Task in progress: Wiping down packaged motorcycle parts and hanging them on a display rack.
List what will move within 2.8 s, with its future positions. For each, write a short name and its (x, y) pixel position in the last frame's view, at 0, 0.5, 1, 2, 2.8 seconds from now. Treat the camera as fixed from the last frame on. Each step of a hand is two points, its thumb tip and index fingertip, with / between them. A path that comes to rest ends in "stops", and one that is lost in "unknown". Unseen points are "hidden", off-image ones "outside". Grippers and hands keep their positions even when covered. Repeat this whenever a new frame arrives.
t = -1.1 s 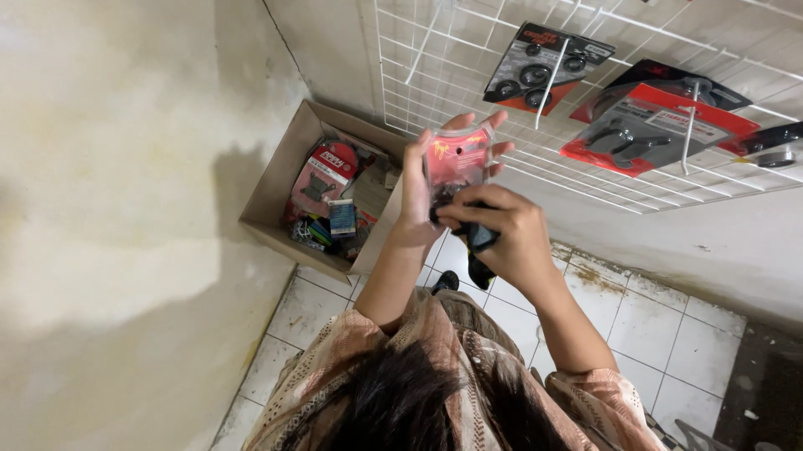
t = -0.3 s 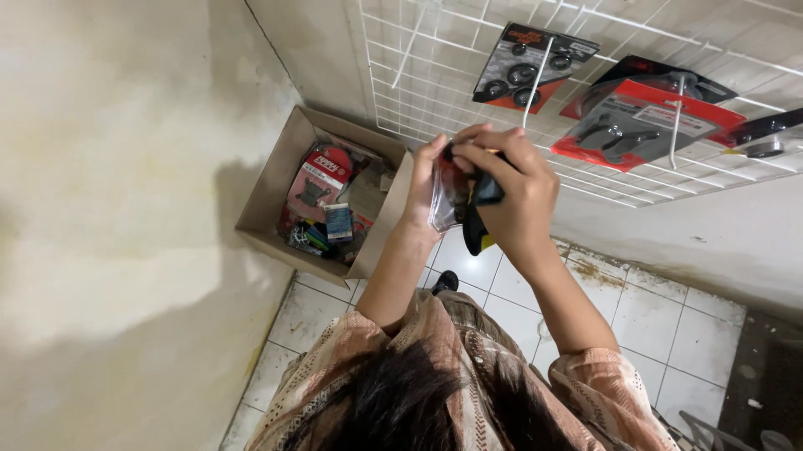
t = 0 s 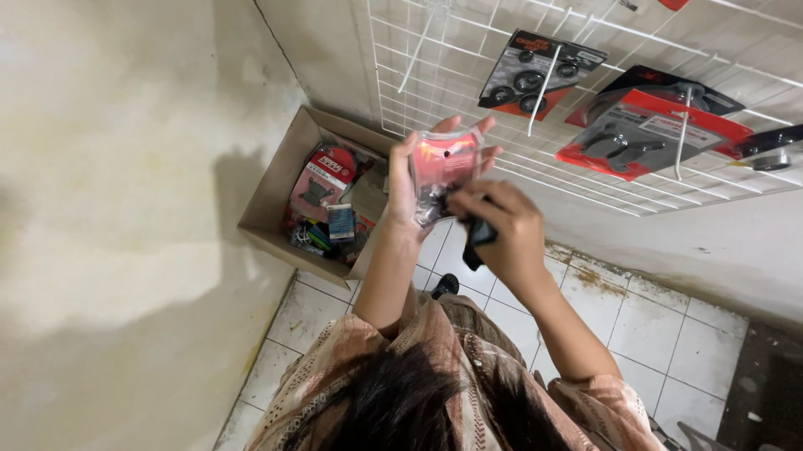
red blister pack of motorcycle parts: (445, 173) (452, 189) (450, 157) outside outside
yellow and black wiping glove: (477, 236) (486, 213) (500, 251) (638, 171) (634, 89)
left hand: (418, 125)/(461, 110) (437, 136)/(486, 122) (431, 118)/(456, 95) (665, 65)/outside outside
right hand: (459, 207)/(451, 193) (473, 163)/(467, 158) (465, 227)/(475, 194) (703, 91)/(715, 74) outside

